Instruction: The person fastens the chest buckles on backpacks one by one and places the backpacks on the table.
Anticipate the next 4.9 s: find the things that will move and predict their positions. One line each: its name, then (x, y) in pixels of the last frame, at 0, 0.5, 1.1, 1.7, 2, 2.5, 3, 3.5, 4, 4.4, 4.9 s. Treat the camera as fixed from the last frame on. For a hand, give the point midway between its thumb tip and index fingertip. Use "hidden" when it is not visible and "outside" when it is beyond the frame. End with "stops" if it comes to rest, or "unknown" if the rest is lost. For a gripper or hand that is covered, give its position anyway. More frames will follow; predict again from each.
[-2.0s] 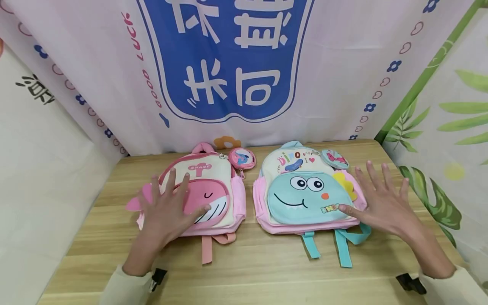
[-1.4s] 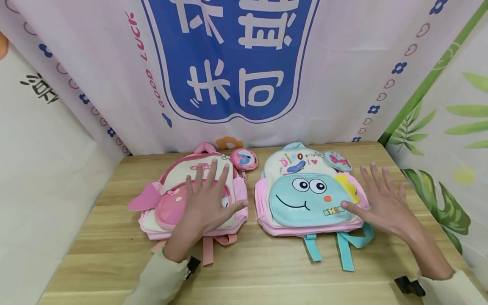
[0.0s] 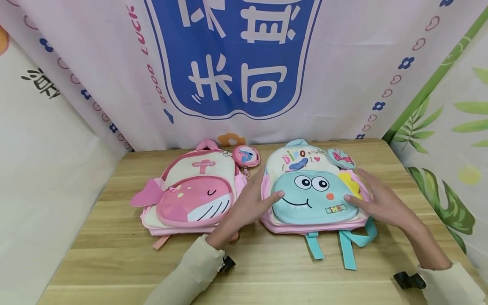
pink and teal dinosaur backpack: (313, 190) (313, 190) (313, 190) (312, 190) (312, 188) (304, 186) (296, 180) (288, 175) (283, 171) (282, 169) (279, 168)
left hand: (269, 174) (264, 177) (263, 188) (264, 188) (264, 184) (258, 173) (255, 162) (254, 148) (253, 144) (257, 140) (259, 133)
right hand: (342, 182) (342, 184) (342, 187) (342, 190) (340, 191) (332, 192) (321, 191) (310, 188) (302, 187) (300, 187) (294, 187)

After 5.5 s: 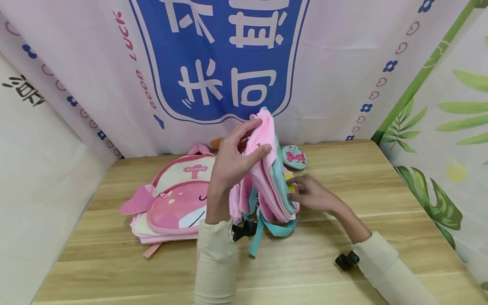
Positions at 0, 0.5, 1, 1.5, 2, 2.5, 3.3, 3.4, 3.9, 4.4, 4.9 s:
pink and teal dinosaur backpack: (269, 169) (271, 170) (284, 169) (294, 171) (295, 170) (295, 168) (306, 167) (308, 167) (314, 165) (325, 164) (332, 163)
left hand: (258, 134) (262, 135) (275, 139) (280, 141) (276, 138) (286, 137) (299, 143) (302, 144) (312, 148) (286, 140) (276, 143)
right hand: (280, 189) (283, 188) (297, 173) (301, 144) (291, 145) (297, 144) (319, 147) (320, 146) (330, 150) (356, 141) (366, 138)

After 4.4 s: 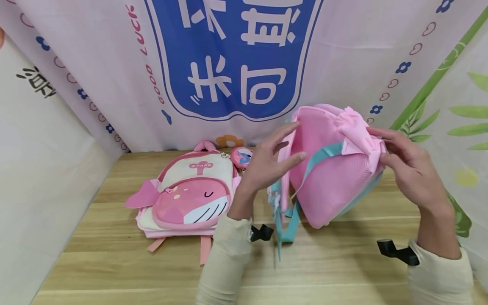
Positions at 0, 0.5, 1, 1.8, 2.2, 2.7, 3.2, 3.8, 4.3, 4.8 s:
pink and teal dinosaur backpack: (334, 165) (341, 164) (338, 165) (317, 177) (313, 183) (307, 189) stops
left hand: (296, 139) (284, 142) (284, 157) (269, 183) (271, 190) (270, 197) (271, 200) (272, 198) (275, 203) (273, 203)
right hand: (367, 143) (377, 140) (380, 143) (359, 164) (355, 181) (346, 196) (344, 198) (329, 187) (295, 191) (284, 195)

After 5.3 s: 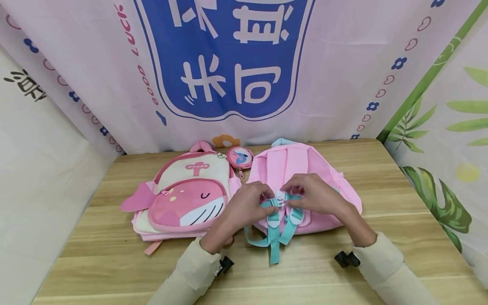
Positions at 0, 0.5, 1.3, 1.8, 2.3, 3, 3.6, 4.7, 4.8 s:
left hand: (269, 204) (268, 205) (264, 204) (268, 200) (267, 191) (291, 187) (299, 190) stops
right hand: (278, 198) (277, 197) (277, 200) (284, 194) (308, 190) (320, 189) (317, 189) (313, 190) (312, 190)

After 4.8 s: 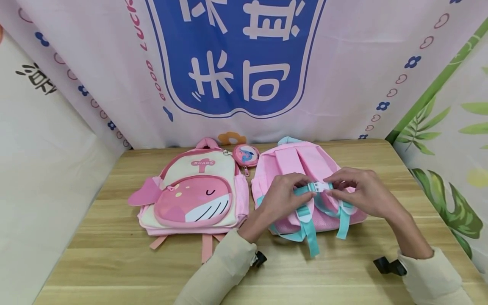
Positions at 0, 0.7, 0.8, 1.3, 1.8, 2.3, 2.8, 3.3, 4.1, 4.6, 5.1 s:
left hand: (307, 189) (308, 189) (309, 190) (310, 191) (309, 195) (307, 198) (307, 200) (287, 188) (223, 174) (188, 174) (160, 178)
right hand: (320, 190) (317, 191) (317, 191) (318, 191) (318, 195) (316, 199) (314, 200) (303, 191) (264, 184) (244, 188) (232, 190)

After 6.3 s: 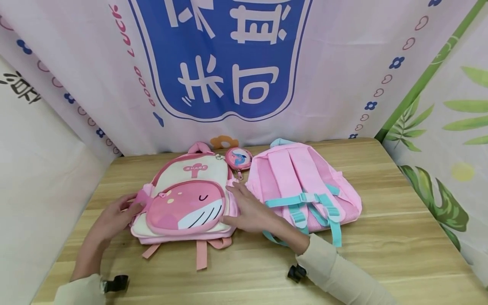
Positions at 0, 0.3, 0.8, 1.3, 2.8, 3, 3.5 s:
pink and cream whale backpack: (187, 197) (186, 197) (181, 194) (177, 192) (169, 181) stops
left hand: (135, 198) (134, 197) (128, 188) (121, 180) (122, 152) (125, 150) (138, 145)
right hand: (217, 200) (218, 199) (212, 203) (212, 203) (202, 204) stops

